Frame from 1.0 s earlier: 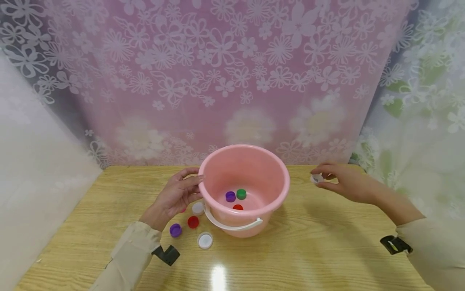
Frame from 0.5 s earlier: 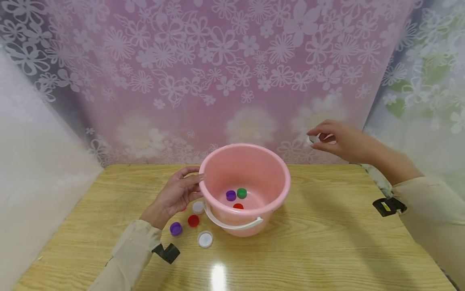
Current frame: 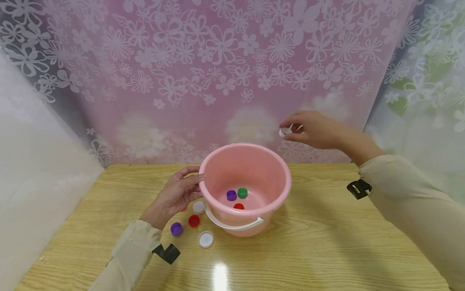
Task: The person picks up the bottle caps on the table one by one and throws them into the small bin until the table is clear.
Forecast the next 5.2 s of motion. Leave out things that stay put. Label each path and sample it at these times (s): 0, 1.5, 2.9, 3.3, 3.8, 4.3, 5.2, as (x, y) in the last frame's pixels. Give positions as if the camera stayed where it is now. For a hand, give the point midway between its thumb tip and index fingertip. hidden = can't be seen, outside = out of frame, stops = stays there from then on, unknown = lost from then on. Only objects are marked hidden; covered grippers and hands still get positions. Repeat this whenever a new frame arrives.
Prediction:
small white bottle cap: (286, 132) (237, 195) hidden hidden hidden hidden hidden
left hand: (209, 172) (208, 172) (208, 172) (208, 172) (191, 174) (189, 195) (191, 205)
right hand: (286, 135) (242, 156) (283, 163) stops

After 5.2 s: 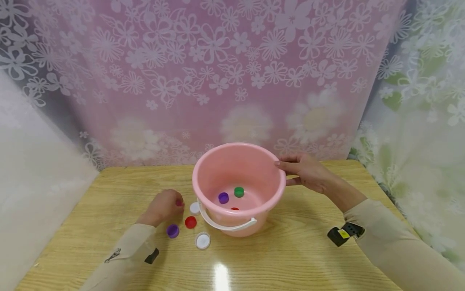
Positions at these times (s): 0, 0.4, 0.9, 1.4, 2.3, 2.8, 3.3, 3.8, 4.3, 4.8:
pink bottle cap: (179, 203) (178, 200) (176, 196) (169, 172) (207, 153) (241, 164) (251, 169) (252, 173) hidden hidden
left hand: (187, 206) (186, 208) (184, 195) (179, 172) (218, 154) (251, 166) (257, 172) (260, 175) (250, 167) (199, 145)

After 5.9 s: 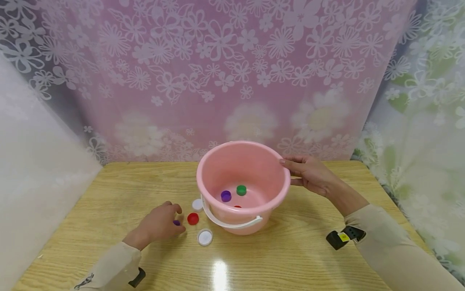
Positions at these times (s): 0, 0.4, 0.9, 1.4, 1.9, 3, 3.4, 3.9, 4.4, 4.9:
purple bottle cap: (177, 224) (176, 223) (175, 225) (170, 213) (169, 170) (232, 159) (233, 162) (241, 191) stops
left hand: (187, 221) (186, 227) (185, 227) (180, 213) (180, 171) (239, 163) (241, 165) (241, 165) (220, 147) (198, 164)

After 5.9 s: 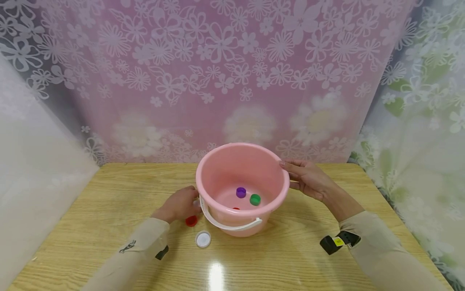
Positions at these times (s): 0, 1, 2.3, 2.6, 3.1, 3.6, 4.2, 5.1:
plain white bottle cap: (197, 203) (198, 203) (174, 166) (182, 151) (213, 150) (226, 166) (226, 175) (228, 198)
left hand: (209, 203) (209, 204) (187, 167) (196, 151) (227, 153) (239, 170) (236, 178) (209, 148)

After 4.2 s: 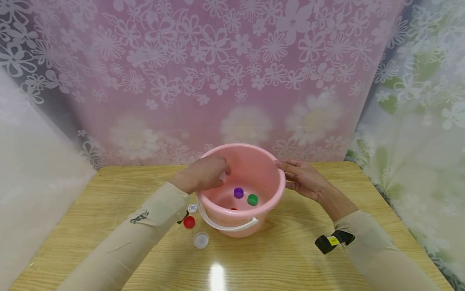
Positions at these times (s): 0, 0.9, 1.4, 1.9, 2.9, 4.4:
plain white bottle cap: (223, 176) (225, 198) stops
white bottle cap with printed code: (193, 208) (193, 208) (193, 208) (193, 208) (193, 205) (171, 172)
left hand: (232, 179) (205, 149) (200, 181) (203, 199) (203, 207) (184, 173)

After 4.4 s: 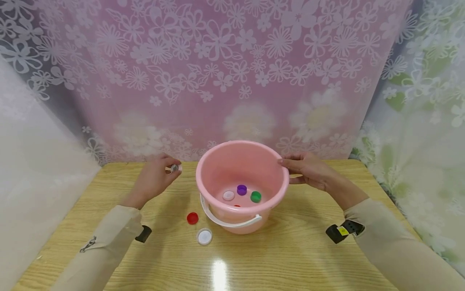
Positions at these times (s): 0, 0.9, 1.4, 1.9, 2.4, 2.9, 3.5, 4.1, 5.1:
white bottle cap with printed code: (175, 168) (199, 153) (226, 163) (246, 170) (241, 187) (235, 203) stops
left hand: (187, 170) (213, 156) (238, 167) (255, 173) (256, 173) (236, 158) (197, 163) (201, 204) (201, 221)

